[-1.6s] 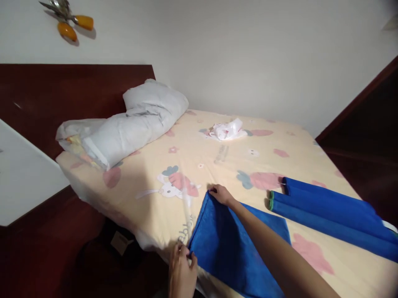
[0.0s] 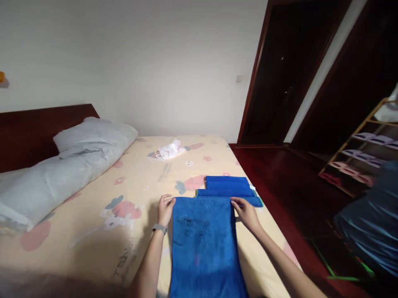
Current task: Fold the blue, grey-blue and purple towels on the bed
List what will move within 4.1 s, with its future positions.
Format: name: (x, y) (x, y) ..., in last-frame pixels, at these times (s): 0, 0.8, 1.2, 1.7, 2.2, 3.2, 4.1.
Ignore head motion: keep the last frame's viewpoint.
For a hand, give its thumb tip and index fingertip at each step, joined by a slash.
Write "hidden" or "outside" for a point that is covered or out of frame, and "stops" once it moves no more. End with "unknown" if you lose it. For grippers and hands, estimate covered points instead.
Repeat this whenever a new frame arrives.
blue towel with a pink spot: (205, 246) (204, 254) (205, 260) (206, 263) (205, 262) (205, 252) (206, 250)
left hand: (177, 200)/(171, 200) (171, 293)/(170, 295) (171, 293)/(170, 296) outside (169, 296)/outside (180, 213)/(180, 211) (178, 210)/(180, 211)
right hand: (233, 203)/(231, 202) (245, 294)/(245, 282) outside unknown

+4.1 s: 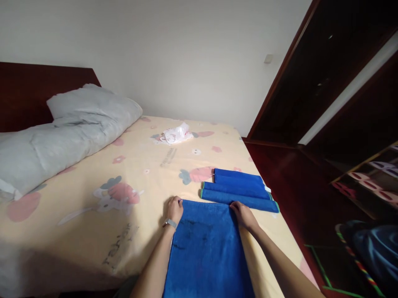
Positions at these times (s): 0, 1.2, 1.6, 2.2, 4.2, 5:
blue towel with a pink spot: (207, 248) outside outside (204, 254) (206, 260) (204, 253)
left hand: (180, 200)/(182, 201) outside/(117, 295) outside/(112, 275) (172, 253)/(169, 248) (169, 288)/(166, 285) (165, 271)/(165, 273)
right hand: (231, 205)/(230, 208) outside outside (245, 277)/(240, 271) outside outside

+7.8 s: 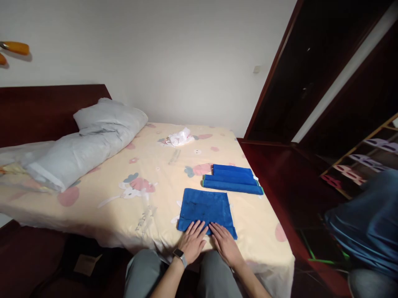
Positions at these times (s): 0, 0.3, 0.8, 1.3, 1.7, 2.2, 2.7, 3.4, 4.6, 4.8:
left hand: (205, 240)/(209, 227) (195, 236)/(198, 223) (179, 231)/(188, 222) (183, 215)/(184, 212) (180, 217)/(183, 213) (182, 216)/(183, 211) (198, 230)/(203, 218) (184, 209)/(183, 205) (191, 215)/(199, 206) (188, 208)/(192, 204)
right hand: (215, 237)/(210, 224) (223, 242)/(219, 227) (233, 238)/(226, 226) (231, 221)/(229, 222) (233, 223)/(231, 222) (232, 225)/(233, 221) (224, 235)/(219, 222) (231, 216)/(230, 216) (224, 221)/(219, 209) (226, 215)/(223, 208)

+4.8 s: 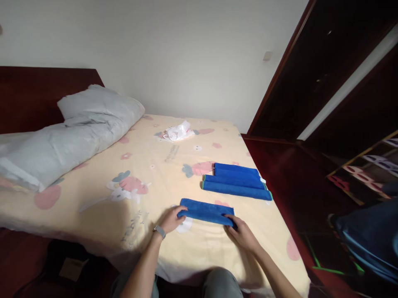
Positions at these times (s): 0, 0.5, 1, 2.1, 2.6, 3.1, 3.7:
blue towel with a pink spot: (206, 212) (208, 206) (208, 205) (243, 161) (240, 165) (237, 168) (241, 180)
bunch of folded royal-blue towels: (237, 172) (237, 172) (237, 172) (237, 172) (237, 172) (238, 174) (242, 188)
left hand: (183, 215)/(189, 210) (184, 199)/(184, 201) (189, 199)/(184, 197) (222, 160)/(217, 157) unknown
right hand: (228, 225)/(224, 216) (229, 207)/(232, 212) (230, 204)/(232, 210) (265, 162)/(268, 163) unknown

